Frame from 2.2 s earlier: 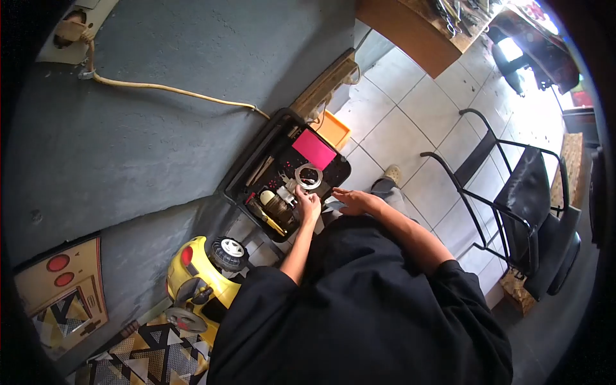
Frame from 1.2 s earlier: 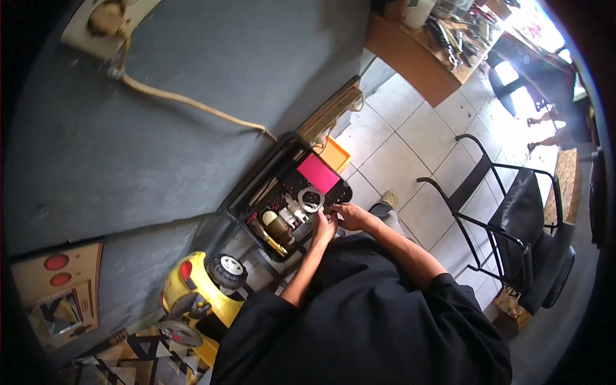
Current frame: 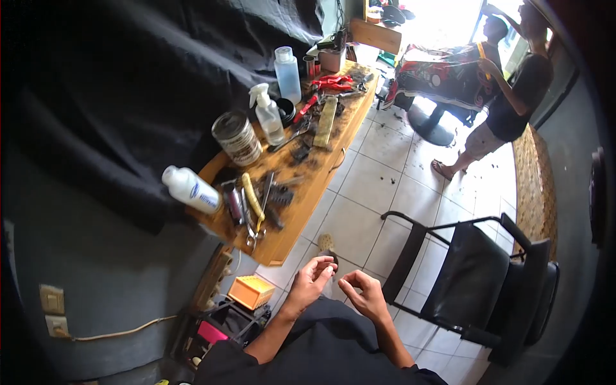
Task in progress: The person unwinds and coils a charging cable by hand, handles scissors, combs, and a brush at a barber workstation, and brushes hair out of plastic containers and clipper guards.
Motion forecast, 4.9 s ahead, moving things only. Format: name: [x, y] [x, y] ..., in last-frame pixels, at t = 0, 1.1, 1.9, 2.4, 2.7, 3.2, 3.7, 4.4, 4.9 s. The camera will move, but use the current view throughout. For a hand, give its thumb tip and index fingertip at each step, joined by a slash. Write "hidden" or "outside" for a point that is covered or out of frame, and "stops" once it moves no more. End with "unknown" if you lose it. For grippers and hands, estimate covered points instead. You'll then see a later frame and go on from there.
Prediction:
left hand: [330, 269]/[332, 260] [357, 73]/[353, 74] [358, 59]/[356, 60] [357, 54]/[355, 54] [357, 64]/[356, 66] [364, 78]/[361, 81] [360, 68]/[360, 70] [357, 47]/[358, 48] [355, 44]/[355, 46]
right hand: [341, 283]/[344, 280] [377, 70]/[377, 68] [370, 57]/[367, 56] [366, 47]/[362, 49] [372, 57]/[368, 58] [372, 68]/[368, 70] [370, 60]/[367, 61] [349, 46]/[348, 44] [349, 44]/[348, 44]

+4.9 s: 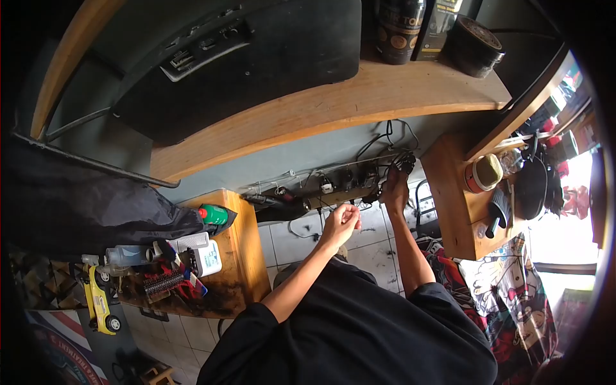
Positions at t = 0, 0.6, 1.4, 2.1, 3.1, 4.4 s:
wooden duster brush: [377, 192] [361, 201] [241, 356] [206, 367] [134, 304] [159, 303]
left hand: [358, 211]/[358, 212] [337, 218]/[338, 217] [265, 342]/[249, 330] [211, 370]/[199, 367] [141, 300]/[138, 292] [156, 306]/[155, 301]
right hand: [392, 175]/[393, 172] [372, 192]/[376, 184] [223, 373]/[213, 370] [225, 381]/[227, 372] [142, 313]/[140, 308] [168, 326]/[168, 323]

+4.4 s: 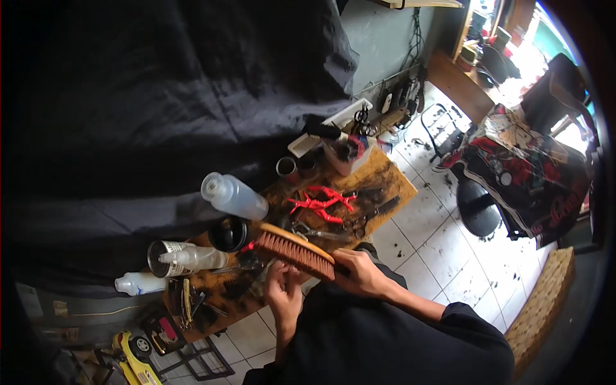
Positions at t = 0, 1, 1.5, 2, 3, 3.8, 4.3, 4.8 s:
wooden duster brush: [300, 254] [413, 123] [415, 125] [467, 114] [406, 142] [399, 104] [381, 106] [376, 99]
striped-handle black brush: [342, 138] [342, 138] [342, 138] [367, 129] [329, 209] [338, 205] stops
red and black round hairbrush: [348, 149] [348, 149] [348, 149] [348, 149] [348, 149] [350, 151] [305, 144] [277, 225]
left hand: [292, 270]/[288, 261] [332, 202]/[326, 193] [340, 208]/[337, 199] [324, 211]/[325, 203] [327, 228]/[318, 218] [362, 175]/[329, 146] [302, 148]/[268, 135] [258, 241]/[237, 235]
right hand: [334, 273]/[336, 266] [392, 143]/[389, 146] [395, 147]/[393, 154] [422, 136]/[437, 135] [383, 165]/[388, 174] [376, 126]/[380, 114] [365, 132]/[370, 123] [362, 129]/[368, 125]

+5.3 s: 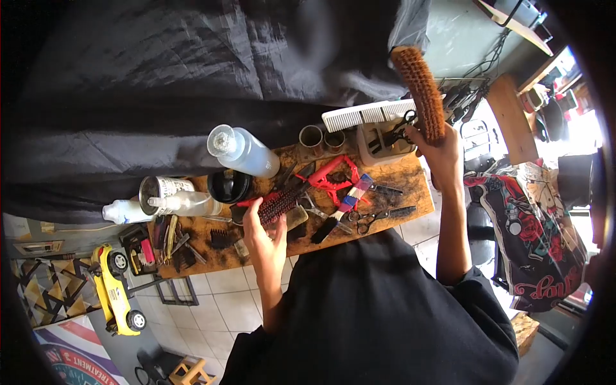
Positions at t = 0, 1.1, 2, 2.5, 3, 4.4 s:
wooden duster brush: [424, 99] [475, 116] [477, 191] [450, 197] [426, 199] [495, 197]
bunch of black scissors: [398, 131] [415, 131] [383, 185] [358, 191] [351, 198] [433, 208]
left hand: [281, 216]/[260, 198] [251, 214]/[246, 207] [383, 207]/[389, 172] [349, 192]/[355, 174] [348, 199]/[351, 186] [438, 204]/[440, 207]
right hand: [407, 129]/[415, 131] [437, 133]/[440, 137] [417, 198]/[433, 180] [384, 213]/[393, 191] [382, 220]/[388, 202] [462, 228]/[467, 211]

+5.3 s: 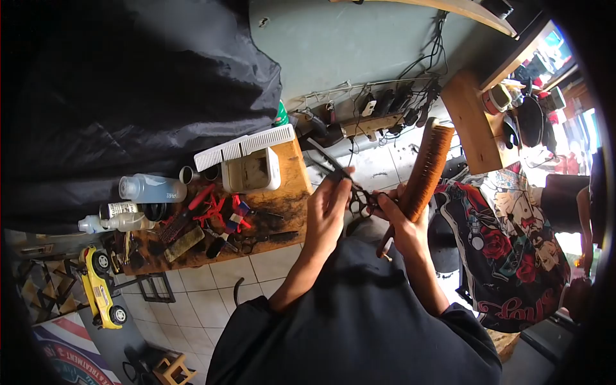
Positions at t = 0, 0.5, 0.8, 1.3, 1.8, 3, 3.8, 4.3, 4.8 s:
wooden duster brush: [424, 178] [490, 166] [513, 166] [507, 148] [504, 144] [331, 154] [307, 111] [265, 152] [232, 184]
bunch of black scissors: [349, 188] [439, 141] [484, 138] [493, 138] [491, 128] hidden hidden hidden hidden
large white comb: [244, 147] [244, 147] [244, 147] [244, 147] [244, 147] [244, 147] [241, 155] [223, 209] [208, 214]
plastic container divider lid: [246, 170] [246, 170] [246, 170] [246, 170] [246, 170] [246, 170] [246, 170] [246, 164] [233, 175]
left hand: [346, 181]/[350, 171] [447, 151]/[439, 142] [488, 139]/[485, 143] [495, 127]/[483, 122] [485, 132]/[480, 133] [270, 263]/[270, 255] [235, 186]/[199, 155] [205, 233]/[196, 207] [196, 250]/[180, 232]
right hand: [382, 198]/[390, 200] [463, 165]/[467, 171] [493, 158]/[494, 162] [491, 145]/[497, 144] [488, 146]/[497, 137] [299, 182]/[309, 155] [281, 130]/[290, 123] [239, 190]/[260, 160] [221, 204]/[230, 182]

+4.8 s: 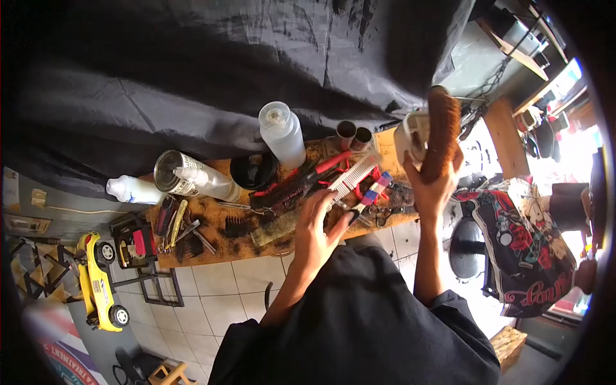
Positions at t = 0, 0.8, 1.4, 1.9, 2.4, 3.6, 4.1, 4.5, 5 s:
wooden duster brush: [440, 138] [389, 243] [476, 203] [461, 189] [436, 197] [310, 264] [282, 293] [292, 281] [309, 262]
large white comb: [348, 180] [337, 188] stops
white square plastic container: [416, 141] [363, 245] [409, 181] [407, 144] [413, 152] stops
plastic container divider lid: [422, 135] [370, 249] [455, 205] [442, 199] [414, 216] [260, 293] [259, 288] [270, 276] [313, 227]
left hand: [348, 216]/[335, 192] [378, 267]/[370, 232] [430, 206]/[405, 163] [426, 163]/[398, 128] [427, 205]/[408, 175] [213, 304]/[239, 272] [215, 290]/[246, 265] [231, 273]/[264, 247] [262, 223]/[305, 204]
right hand: [411, 158]/[436, 136] [367, 278]/[389, 240] [456, 222]/[456, 211] [451, 216]/[452, 194] [439, 235]/[429, 202] [324, 297]/[328, 274] [303, 318]/[303, 303] [312, 311]/[313, 295] [343, 283]/[348, 259]

